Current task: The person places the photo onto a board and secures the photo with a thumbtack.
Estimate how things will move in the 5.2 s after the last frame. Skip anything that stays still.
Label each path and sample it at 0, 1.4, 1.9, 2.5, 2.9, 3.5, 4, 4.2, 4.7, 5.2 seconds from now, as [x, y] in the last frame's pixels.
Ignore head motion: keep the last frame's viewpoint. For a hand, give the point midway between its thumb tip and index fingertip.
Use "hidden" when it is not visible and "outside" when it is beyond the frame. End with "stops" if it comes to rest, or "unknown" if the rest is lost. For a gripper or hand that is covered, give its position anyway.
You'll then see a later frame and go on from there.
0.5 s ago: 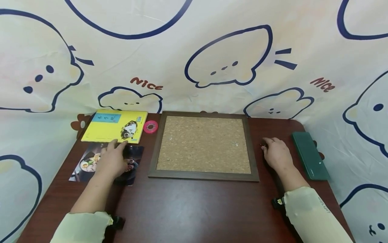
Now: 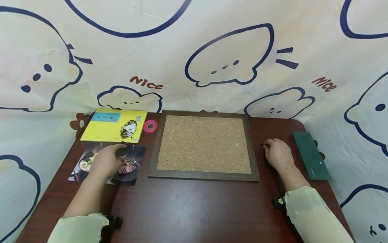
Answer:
steak photo: [126, 165] [139, 150] [152, 149] [165, 147] [176, 143] [186, 141] [189, 141] stops
small metal thumbtack: [264, 145] [252, 141] [245, 141] [234, 139] [226, 137] [216, 134] [204, 132] [200, 131] [196, 128] [192, 126]
left hand: [120, 153] [129, 137] [142, 136] [156, 134] [166, 131] [176, 130] [180, 132] stops
right hand: [261, 145] [249, 142] [241, 141] [230, 139] [222, 137] [211, 135] [200, 132] [196, 132] [192, 128] [188, 127]

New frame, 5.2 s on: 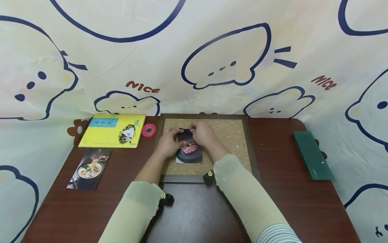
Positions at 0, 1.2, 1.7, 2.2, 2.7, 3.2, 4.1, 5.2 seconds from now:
left hand: [180, 136] [181, 136] [181, 136] [181, 136] [180, 136] [178, 135] [173, 143] [147, 148]
right hand: [186, 130] [186, 128] [188, 130] [187, 131] [187, 130] [194, 131] [213, 141] [250, 144]

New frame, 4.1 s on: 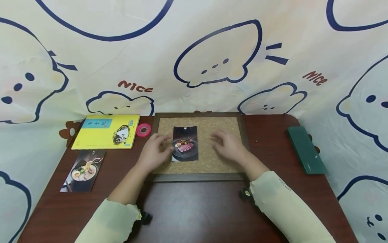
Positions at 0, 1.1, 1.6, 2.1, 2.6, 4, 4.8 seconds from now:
ramen bowl photo: [84, 171] [84, 171] [84, 171] [84, 171] [90, 167] [90, 173] [107, 162]
left hand: [168, 143] [141, 148] [123, 150] [108, 153] [90, 158] [75, 164] [94, 152]
right hand: [208, 139] [244, 141] [252, 141] [254, 140] [253, 141] [254, 142] [249, 144]

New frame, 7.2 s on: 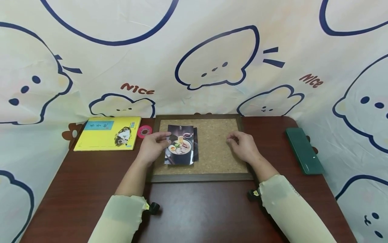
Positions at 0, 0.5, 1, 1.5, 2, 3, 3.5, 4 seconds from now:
ramen bowl photo: [179, 145] [191, 145] [201, 145] [208, 144] [211, 144] stops
small metal thumbtack: [228, 139] [222, 135] [218, 133] [214, 131] [211, 130] [210, 128] stops
left hand: [167, 138] [178, 137] [188, 137] [195, 136] [198, 136] stops
right hand: [224, 139] [218, 135] [215, 133] [211, 131] [208, 131] [206, 129] stops

